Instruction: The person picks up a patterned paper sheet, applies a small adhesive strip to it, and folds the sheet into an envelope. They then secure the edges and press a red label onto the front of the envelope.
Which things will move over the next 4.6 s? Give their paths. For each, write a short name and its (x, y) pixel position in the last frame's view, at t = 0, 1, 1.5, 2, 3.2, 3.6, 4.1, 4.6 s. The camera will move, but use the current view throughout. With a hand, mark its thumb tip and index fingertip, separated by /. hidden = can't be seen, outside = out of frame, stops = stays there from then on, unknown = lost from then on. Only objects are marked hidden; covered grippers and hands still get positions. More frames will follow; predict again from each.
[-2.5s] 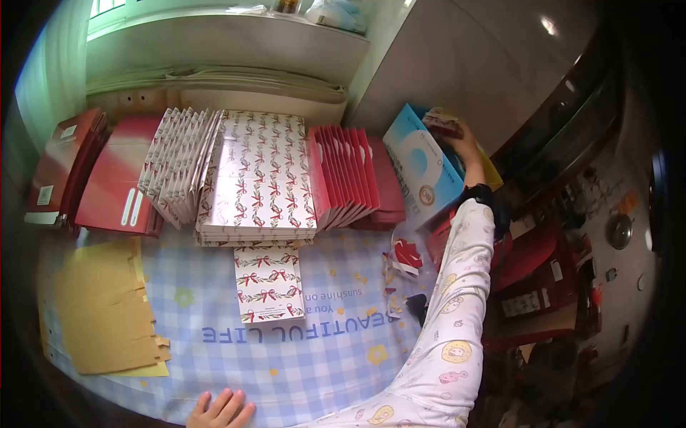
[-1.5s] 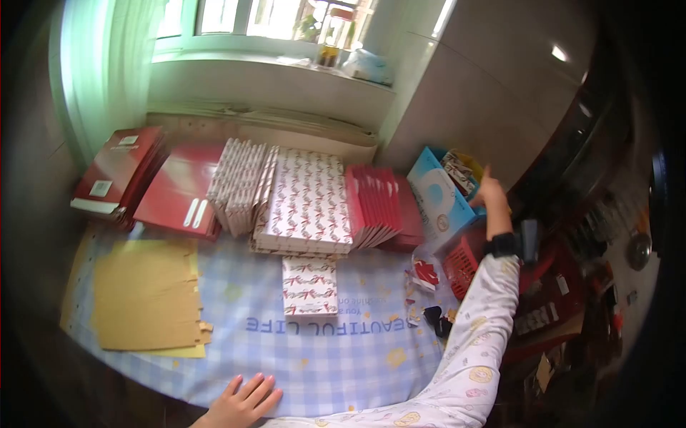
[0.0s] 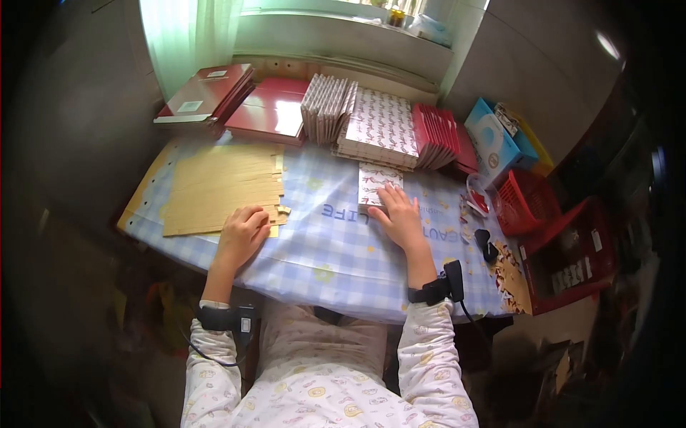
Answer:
white paper sheet with red bow pattern: (382, 120) (379, 122) (381, 120) (381, 161) (384, 277) (383, 276) (382, 276) (385, 284)
left hand: (267, 227)/(265, 219) (267, 224)/(264, 216) (268, 224)/(265, 217) (268, 225)/(265, 218) (266, 222)/(265, 217) (280, 211)/(280, 208) stops
right hand: (369, 211)/(380, 190) (386, 157)/(383, 154) (385, 148)/(383, 146) (388, 214)/(388, 215) (429, 304)/(447, 273) (429, 301)/(447, 272) (428, 303)/(448, 272) (315, 229)/(290, 200)

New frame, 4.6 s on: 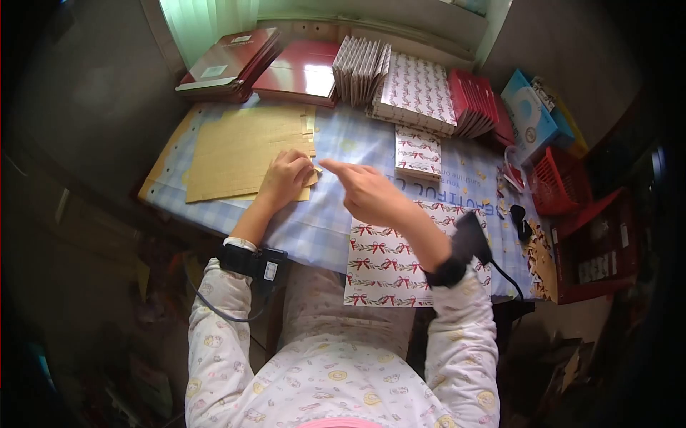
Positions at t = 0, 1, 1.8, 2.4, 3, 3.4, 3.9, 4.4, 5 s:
white paper sheet with red bow pattern: (416, 255) (416, 255) (416, 255) (416, 255) (416, 255) (416, 255) (416, 255) (416, 258) (391, 263)
small tan adhesive strip: hidden hidden (315, 169) (313, 170) (308, 164) (317, 171) (384, 257) (439, 270) (461, 222)
left hand: (310, 169)/(309, 168) (309, 169)/(308, 167) (307, 171)/(307, 166) (309, 174)/(305, 169) (306, 164)/(303, 160) (313, 172)/(303, 163) (377, 261)/(358, 231) (412, 284)/(423, 245) (400, 296)/(437, 253)
right hand: (349, 192)/(323, 160) (336, 186)/(317, 160) (327, 183)/(318, 166) (324, 183)/(320, 172) (326, 183)/(321, 169) (336, 164)/(338, 138) (386, 269)/(388, 252) (444, 274)/(446, 268) (462, 227)/(464, 220)

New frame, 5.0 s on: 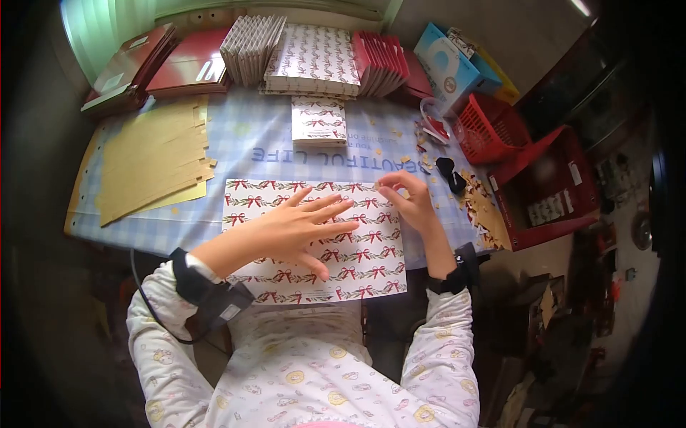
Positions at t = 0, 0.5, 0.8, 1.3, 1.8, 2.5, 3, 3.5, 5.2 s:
small tan adhesive strip: (377, 186) (377, 196) (375, 199) (376, 197) (372, 201) stops
left hand: (323, 280)/(353, 224) (334, 269)/(358, 226) stops
right hand: (380, 191)/(380, 183) (380, 201)/(379, 193) (378, 203)/(377, 198) (379, 203)/(381, 198) (377, 206)/(377, 199) stops

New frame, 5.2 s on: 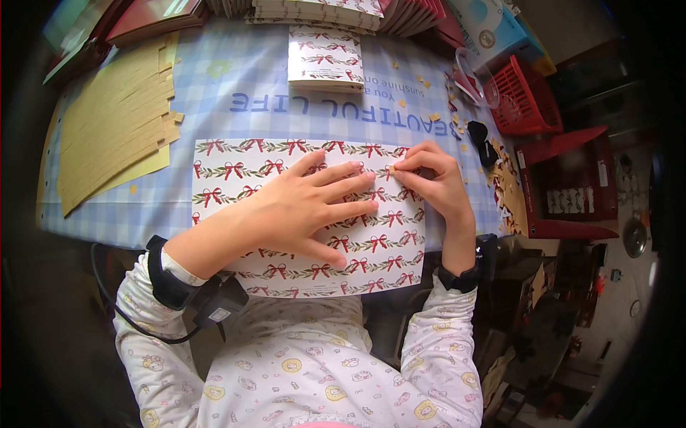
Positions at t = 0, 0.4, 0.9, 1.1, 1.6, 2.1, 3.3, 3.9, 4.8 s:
right hand: (399, 176)/(397, 168) (398, 181)/(399, 163) (395, 190)/(392, 172) (397, 191)/(395, 175) (401, 187)/(398, 173) (403, 185)/(405, 169) (387, 193)/(393, 179) (398, 176)/(394, 166) (397, 178)/(396, 169)

